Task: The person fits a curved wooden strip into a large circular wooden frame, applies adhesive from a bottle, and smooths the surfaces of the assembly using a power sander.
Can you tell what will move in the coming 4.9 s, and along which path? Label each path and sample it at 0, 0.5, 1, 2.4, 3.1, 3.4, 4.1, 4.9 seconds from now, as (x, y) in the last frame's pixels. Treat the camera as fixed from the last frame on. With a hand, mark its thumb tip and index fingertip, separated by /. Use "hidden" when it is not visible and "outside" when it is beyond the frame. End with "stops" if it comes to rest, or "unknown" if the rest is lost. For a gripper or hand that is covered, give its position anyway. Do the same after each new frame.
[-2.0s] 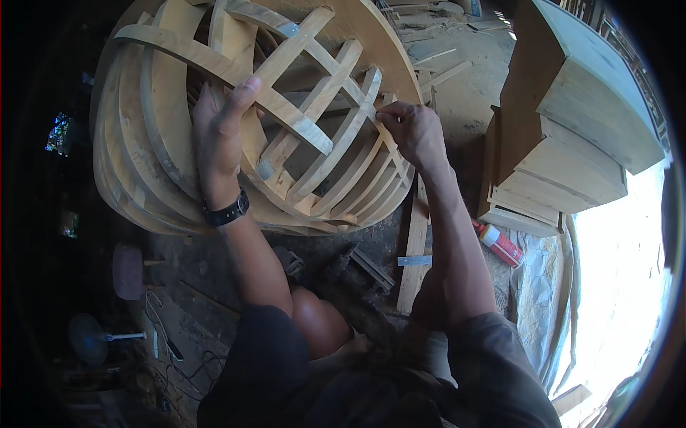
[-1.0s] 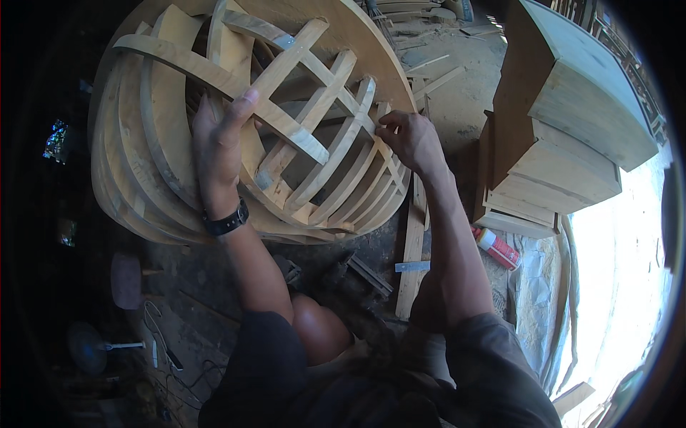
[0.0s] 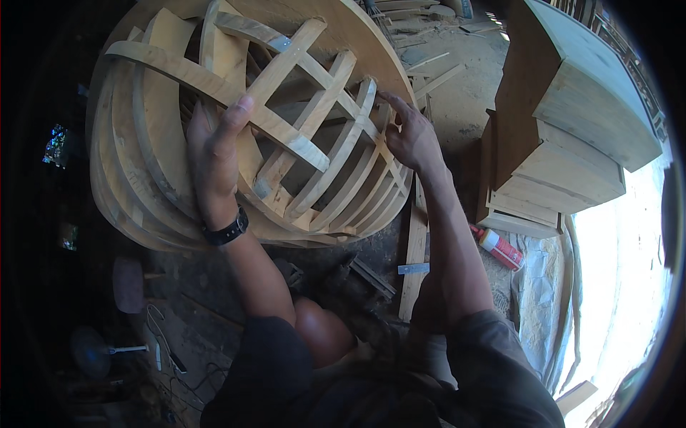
left hand: (245, 95)/(232, 75) (245, 95)/(235, 78) (246, 95)/(239, 83) (250, 94)/(244, 83) (249, 93)/(245, 83) (250, 93)/(244, 82) (249, 92)/(243, 84) (248, 96)/(224, 84)
right hand: (395, 130)/(386, 96) (391, 124)/(385, 93) (399, 127)/(392, 107) (399, 121)/(393, 86) (408, 104)/(411, 107) (414, 103)/(413, 106) (402, 100)/(395, 91) (422, 85)/(410, 89)

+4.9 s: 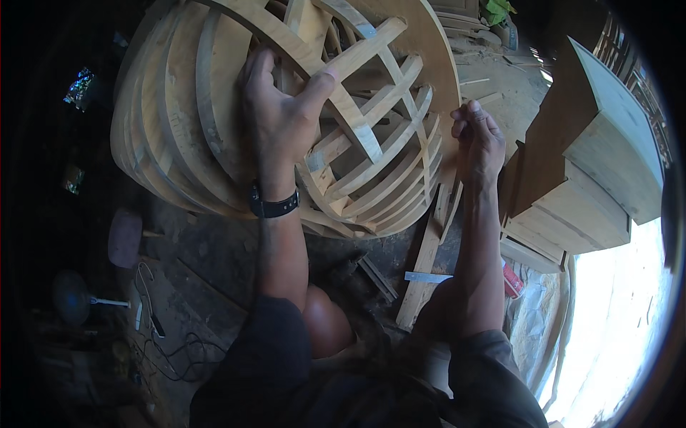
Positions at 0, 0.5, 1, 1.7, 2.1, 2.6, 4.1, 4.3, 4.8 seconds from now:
curved wooden strip: (295, 47) (473, 111) (437, 258) (390, 261) stops
left hand: (329, 70)/(302, 52) (433, 241)/(430, 205) (405, 290)/(410, 276) (354, 183)/(345, 170) (342, 188)/(338, 180) (349, 193)/(346, 189) (382, 207)/(376, 199) (399, 213)/(391, 209) (398, 210)/(390, 208)
right hand: (475, 104)/(463, 106) (545, 129)/(536, 119) (477, 131)/(459, 117) (397, 211)/(356, 163) (390, 221)/(351, 180) (400, 225)/(358, 186) (417, 218)/(392, 196) (433, 217)/(411, 201) (431, 216)/(409, 200)

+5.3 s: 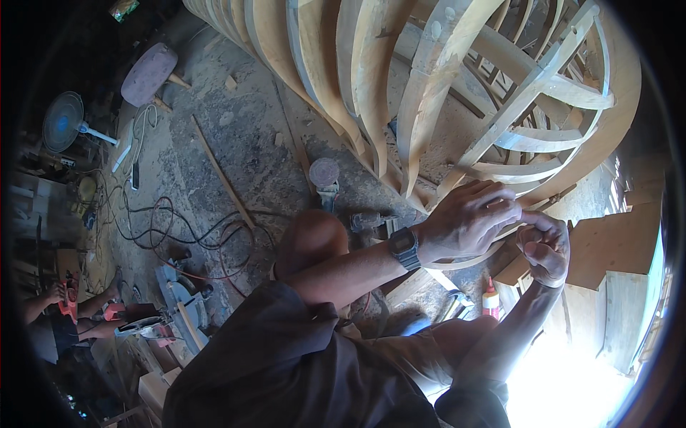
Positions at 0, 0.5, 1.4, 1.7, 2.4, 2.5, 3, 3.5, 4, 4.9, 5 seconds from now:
left hand: (509, 220)/(510, 215) (503, 214)/(504, 208) (505, 197)/(511, 197) (500, 196)/(508, 195) (497, 193)/(503, 201) (497, 193)/(501, 200) (498, 198)/(503, 203) (491, 192)/(497, 197) (482, 177)/(492, 185) (493, 196)/(497, 187) (493, 196)/(496, 187)
right hand: (528, 250)/(515, 212) (525, 250)/(508, 210) (517, 226)/(509, 184) (518, 224)/(509, 179) (518, 225)/(506, 182) (517, 227)/(505, 183) (518, 230)/(506, 188) (514, 232)/(501, 185) (509, 233)/(502, 175) (510, 249)/(501, 191) (509, 248)/(501, 190)

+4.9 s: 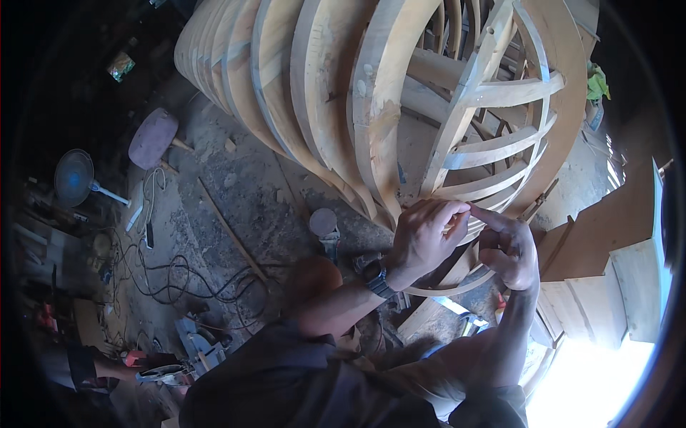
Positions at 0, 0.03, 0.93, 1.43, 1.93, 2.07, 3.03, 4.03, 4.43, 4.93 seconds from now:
left hand: (464, 214)/(464, 205) (463, 214)/(463, 204) (468, 217)/(465, 208) (468, 219)/(465, 213) (475, 229)/(479, 208) (475, 234)/(482, 213) (465, 227)/(475, 210) (465, 228)/(473, 214) (464, 232)/(474, 219) (460, 227)/(473, 218)
right hand: (490, 258)/(471, 207) (489, 258)/(471, 206) (494, 262)/(478, 203) (498, 267)/(478, 210) (505, 267)/(483, 217) (503, 267)/(484, 220) (493, 264)/(474, 220) (476, 259)/(463, 224) (474, 261)/(460, 231) (473, 263)/(460, 233)

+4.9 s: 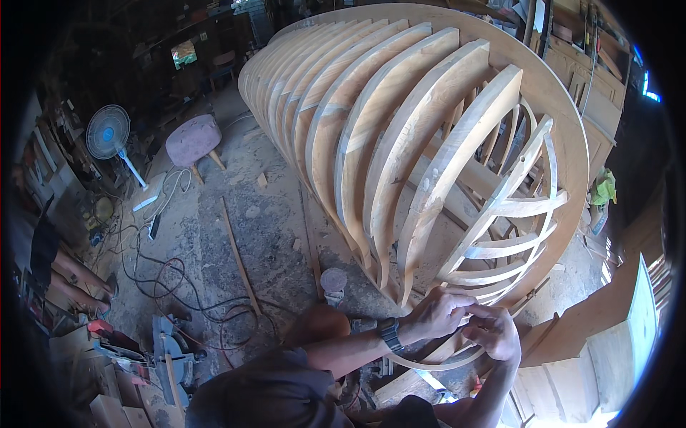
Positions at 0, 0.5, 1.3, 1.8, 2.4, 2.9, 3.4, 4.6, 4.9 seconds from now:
angle grinder with sanding disc: (334, 297) (334, 297) (334, 297) (334, 297) (334, 297) (326, 298) (320, 305) (413, 296) (431, 298)
left hand: (462, 306)/(474, 300) (460, 308)/(477, 300) (461, 310)/(479, 302) (463, 309)/(480, 303) (456, 278)/(469, 268) (329, 297)/(321, 295) (334, 319)/(322, 311) (359, 343)/(370, 302) (371, 349)/(380, 313)
right hand: (467, 336)/(461, 311) (468, 334)/(461, 311) (465, 331)/(462, 312) (468, 333)/(465, 313) (471, 319)/(472, 296) (446, 331)/(449, 330) (384, 334)/(384, 328) (387, 296)/(423, 278) (409, 302)/(435, 276)

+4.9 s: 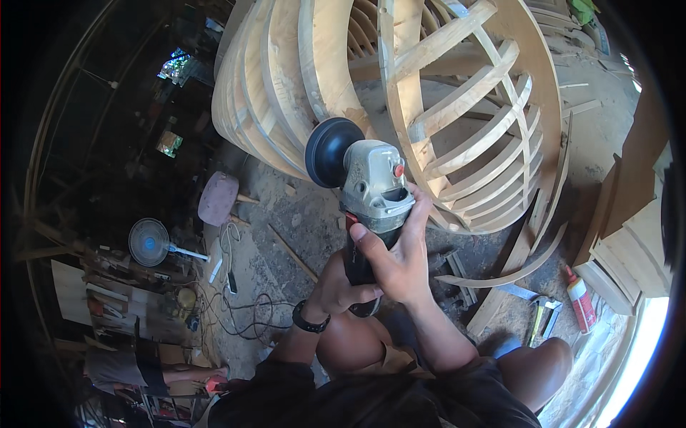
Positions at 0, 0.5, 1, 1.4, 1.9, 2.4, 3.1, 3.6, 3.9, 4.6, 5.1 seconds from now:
angle grinder with sanding disc: (370, 211) (374, 200) (376, 203) (380, 210) (374, 199) (379, 206) (380, 214) (367, 192) (370, 197) (370, 200) (380, 173)
left hand: (378, 289)/(383, 248) (381, 278)/(390, 240) (375, 279)/(386, 247) (375, 287)/(387, 252) (367, 277)/(379, 245) (370, 283)/(381, 250) (360, 287)/(377, 257) (346, 273)/(367, 245) (343, 276)/(364, 247) (333, 275)/(355, 248) (299, 251)/(329, 236)
right hand: (357, 226)/(397, 183) (371, 213)/(408, 176) (373, 222)/(413, 183) (373, 231)/(415, 194) (366, 220)/(410, 184) (371, 223)/(413, 190) (377, 226)/(412, 194) (363, 207)/(405, 173) (364, 210)/(406, 179) (361, 214)/(405, 184) (345, 188)/(382, 161)

